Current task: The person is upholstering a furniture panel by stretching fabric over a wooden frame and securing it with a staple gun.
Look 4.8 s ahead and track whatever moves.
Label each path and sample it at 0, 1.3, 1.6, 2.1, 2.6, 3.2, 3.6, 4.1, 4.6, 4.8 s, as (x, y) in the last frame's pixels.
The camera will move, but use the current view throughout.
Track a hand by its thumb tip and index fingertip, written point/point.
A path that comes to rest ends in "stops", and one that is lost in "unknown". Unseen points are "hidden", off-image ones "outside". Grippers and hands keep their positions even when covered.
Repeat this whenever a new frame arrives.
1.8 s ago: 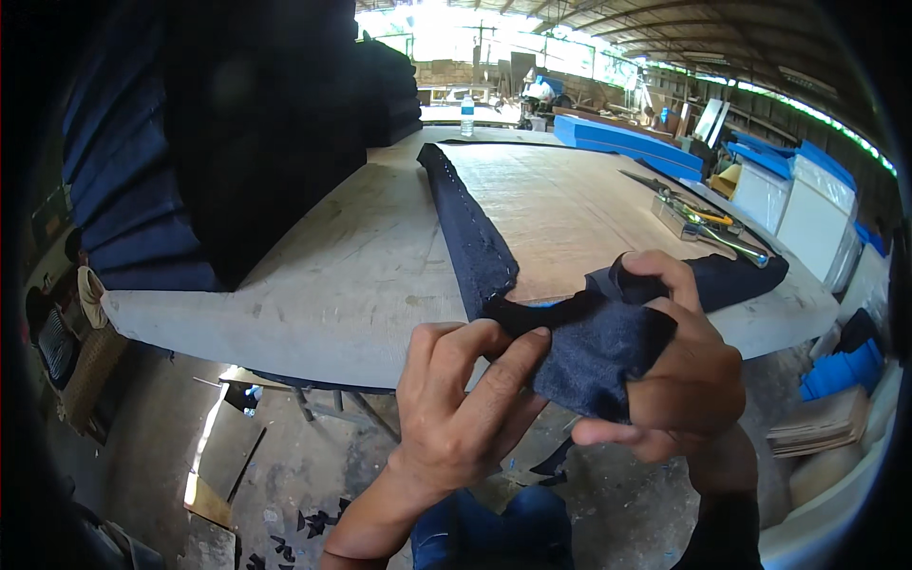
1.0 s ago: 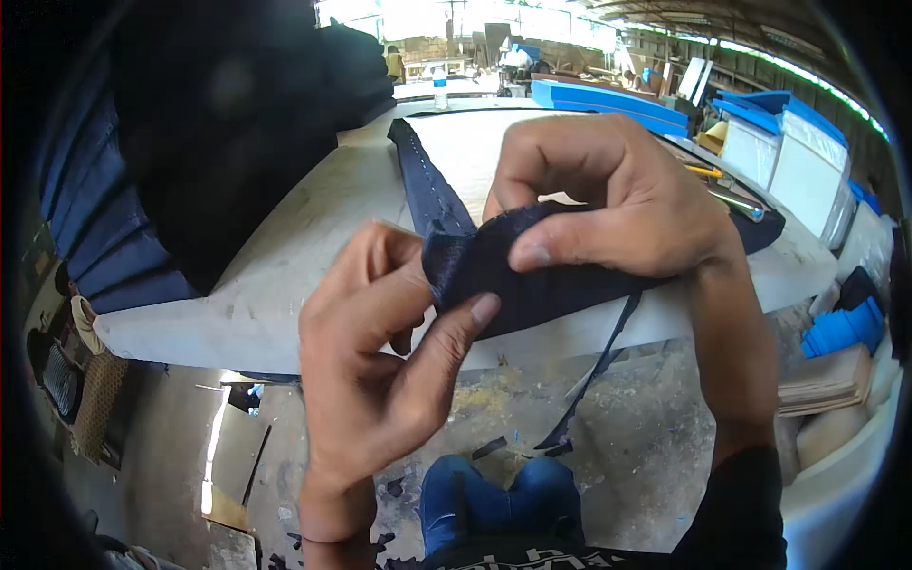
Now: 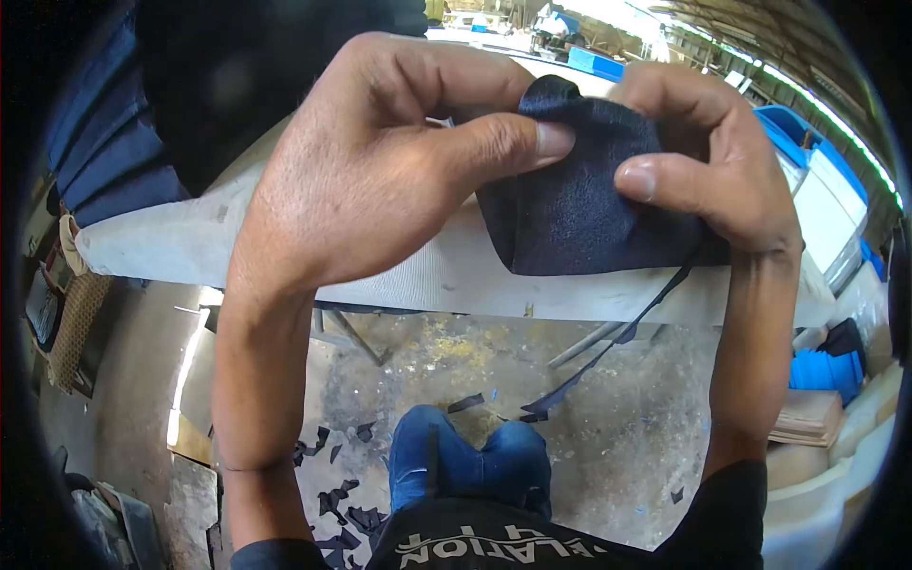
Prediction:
metal and yellow staple gun: (783, 185) (783, 185) (783, 185) (792, 167) (812, 121) (680, 548) (669, 491) (576, 390) (542, 383) (552, 402)
left hand: (555, 153)/(551, 139) (471, 143)/(495, 124) (484, 155)/(491, 135) (450, 182)/(459, 160) (467, 228)/(494, 184) (498, 273)/(508, 244) (482, 301)/(492, 278) (497, 254)/(497, 232) stops
right hand: (615, 189)/(617, 148) (756, 108)/(756, 122) (734, 183)/(727, 156) (716, 187)/(711, 164) (779, 216)/(774, 209) (663, 567)/outside (670, 493)/(651, 552) (567, 318)/(625, 397) (525, 328)/(594, 396) (527, 366)/(586, 413)

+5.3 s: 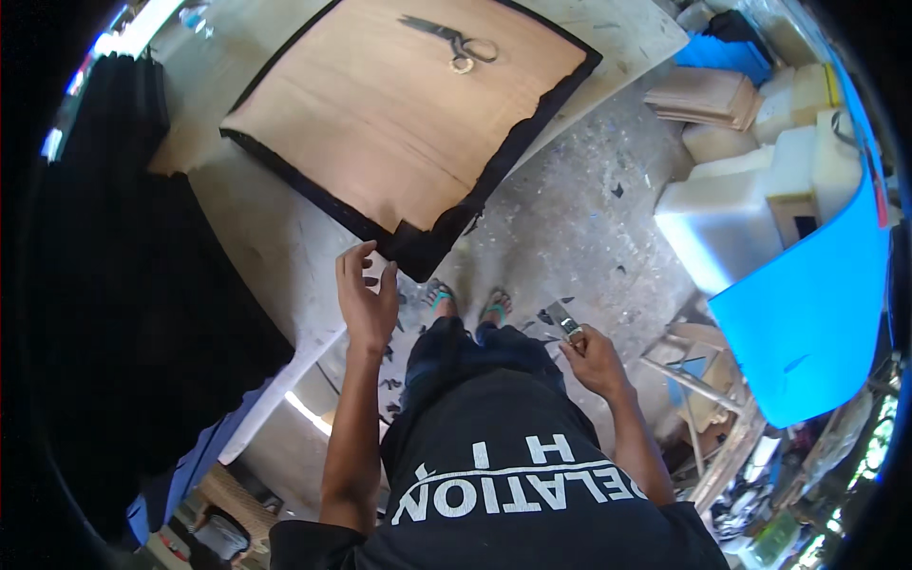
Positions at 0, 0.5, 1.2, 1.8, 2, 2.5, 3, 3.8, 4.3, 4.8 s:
metal and yellow staple gun: (567, 325) (548, 332) (501, 314) (500, 315) (491, 304) (457, 271) (461, 271) (471, 260) (463, 250) (458, 261)
left hand: (396, 262)/(380, 244) (438, 250)/(421, 245) (432, 267)/(423, 247) (431, 246)/(411, 242) (429, 242)/(414, 237) (426, 238)/(414, 234) (427, 239)/(415, 234) (430, 232)/(416, 228) stops
right hand: (563, 347)/(575, 344) (545, 354)/(556, 348) (495, 340)/(508, 329) (498, 341)/(512, 333) (491, 330)/(507, 321) (460, 294)/(484, 289) (460, 292)/(483, 289) (473, 284)/(497, 281) (464, 270)/(487, 270) (459, 279)/(482, 277)

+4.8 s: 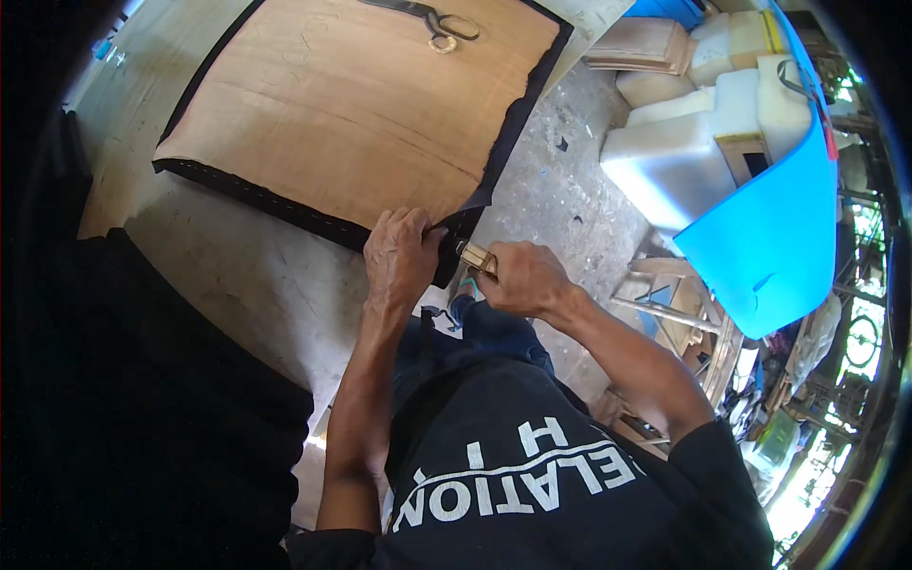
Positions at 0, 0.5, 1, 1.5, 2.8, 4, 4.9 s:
metal and yellow staple gun: (479, 258) (522, 288) (481, 282) (483, 285) outside stops
large tailor's scissors: (428, 16) (428, 16) (428, 16) (428, 16) (408, 10) (496, 166) (466, 197)
left hand: (440, 230)/(423, 229) (442, 269)/(422, 259) (426, 260)/(415, 249) (429, 258)/(416, 251) (498, 236)/(484, 246) (550, 168)/(556, 188) (579, 135)/(573, 156)
right hand: (480, 275)/(498, 267) (521, 313)/(534, 312) (484, 301)/(504, 291) (486, 308)/(502, 295) (427, 38)/(436, 33) (533, 142)/(521, 128) (513, 161)/(487, 155)

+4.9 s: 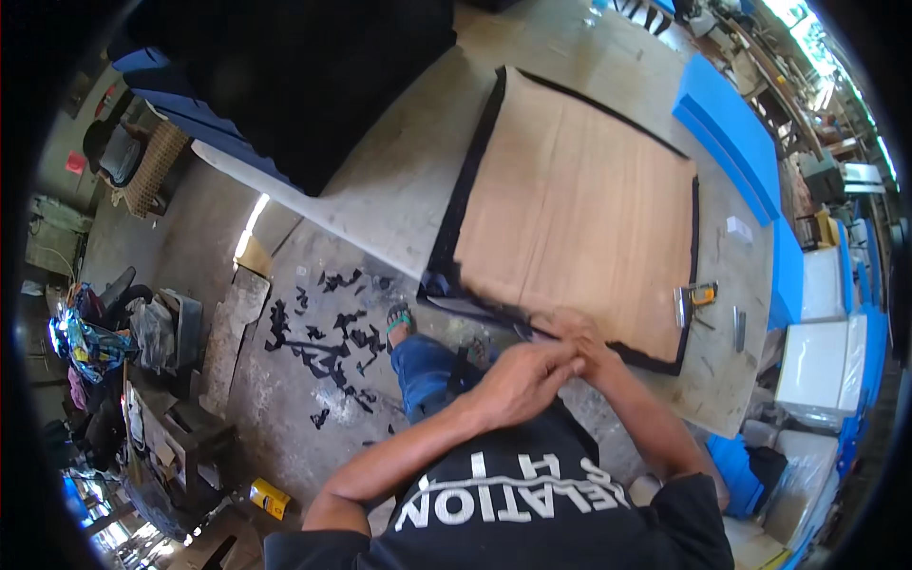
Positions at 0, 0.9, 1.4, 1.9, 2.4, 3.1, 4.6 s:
plywood panel wrapped in dark fabric: (573, 214) (573, 214) (573, 214) (573, 214) (573, 214) (573, 214) (668, 183)
metal and yellow staple gun: (695, 301) (695, 301) (695, 301) (695, 301) (695, 301) (741, 297) hidden
large tailor's scissors: (499, 313) (473, 310) (472, 311) (687, 309) (721, 349) (708, 355) (708, 355)
long narrow dark fabric strip: (524, 325) (530, 343) (528, 345) (268, 357) hidden hidden hidden
left hand: (582, 363)/(561, 369) (595, 403)/(571, 400) (605, 405)/(576, 401) (289, 397)/(286, 392) (447, 356)/(442, 337) (487, 330)/(491, 337) (758, 59)/(777, 40)
right hand: (538, 352)/(538, 327) (509, 339)/(514, 317) (500, 333)/(505, 314) (657, 330)/(654, 340) (707, 357)/(706, 363) (710, 272)/(720, 267) (645, 341)/(638, 332)

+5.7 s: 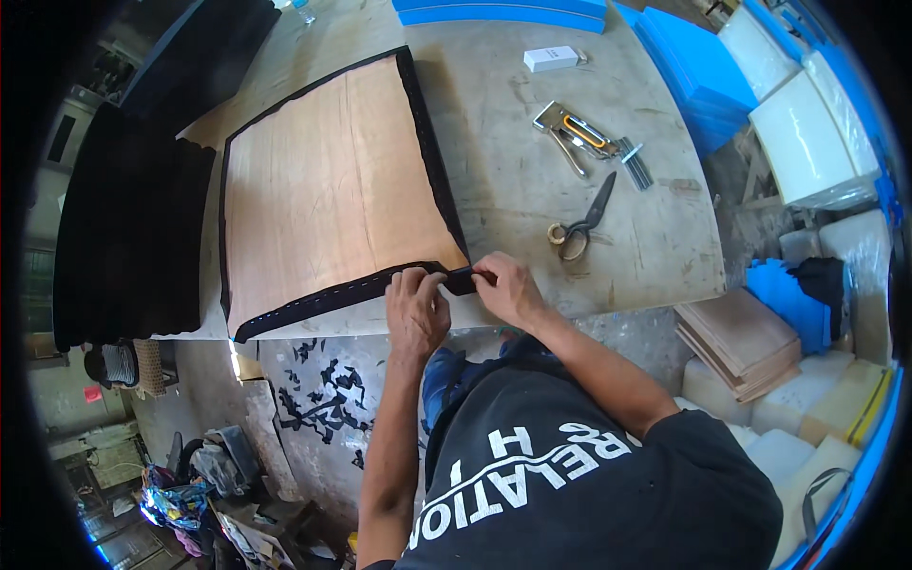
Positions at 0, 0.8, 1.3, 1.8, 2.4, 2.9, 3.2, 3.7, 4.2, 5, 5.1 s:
plywood panel wrapped in dark fabric: (335, 192) (344, 220) (344, 220) (344, 220) (344, 220) (344, 220) (344, 220) (344, 220) (344, 220) (344, 220) (332, 215)
metal and yellow staple gun: (574, 134) (557, 124) (508, 165) (464, 286) (467, 289) (477, 267) (475, 274) (485, 257) (484, 248) (533, 152) (533, 152)
left hand: (439, 289)/(444, 277) (470, 265)/(464, 282) (449, 307)/(450, 320) (451, 305)/(456, 312) (451, 305)/(457, 311) (451, 307)/(458, 314) (451, 307)/(458, 314) (451, 307)/(456, 314) (451, 307)/(456, 312) (455, 308)/(456, 317) (450, 311)/(450, 321)
right hand: (478, 278)/(478, 271) (556, 147)/(571, 126) (536, 177)/(536, 171) (480, 277)/(484, 257) (482, 279)/(480, 258) (490, 275)/(501, 258) (483, 289)/(500, 272) (483, 277)/(496, 260) (485, 270)/(502, 252) (455, 228)/(475, 232) (429, 227)/(443, 242)

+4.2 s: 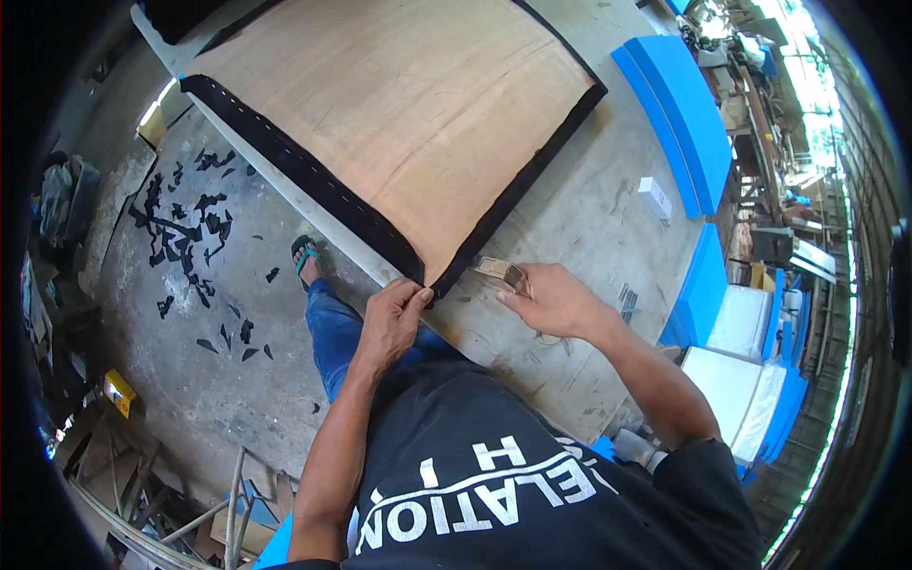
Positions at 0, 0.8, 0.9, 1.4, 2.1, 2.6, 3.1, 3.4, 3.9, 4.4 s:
plywood panel wrapped in dark fabric: (406, 117) (406, 117) (412, 95) (374, 102) (335, 96) stops
metal and yellow staple gun: (502, 272) (590, 242) stops
large tailor's scissors: (576, 327) (576, 327) (576, 327) (588, 323) (528, 263) (358, 223) (324, 232) (330, 237) (330, 265) (440, 242)
left hand: (428, 290)/(423, 297) (431, 295)/(420, 301) (426, 294)/(413, 300) (278, 301)/(275, 300) (297, 316)/(290, 309) (292, 310)/(285, 305) (292, 319)/(286, 317) (290, 321)/(284, 317) (286, 318)/(279, 314) (225, 382)/(203, 361)
right hand: (499, 298)/(517, 294) (488, 227)/(490, 242) (481, 207)/(466, 226) (545, 317)/(547, 332) (522, 318)/(521, 312) (432, 190)/(411, 172) (377, 185)/(362, 183) (385, 193)/(371, 188) (383, 255)/(374, 240) (445, 287)/(446, 284)

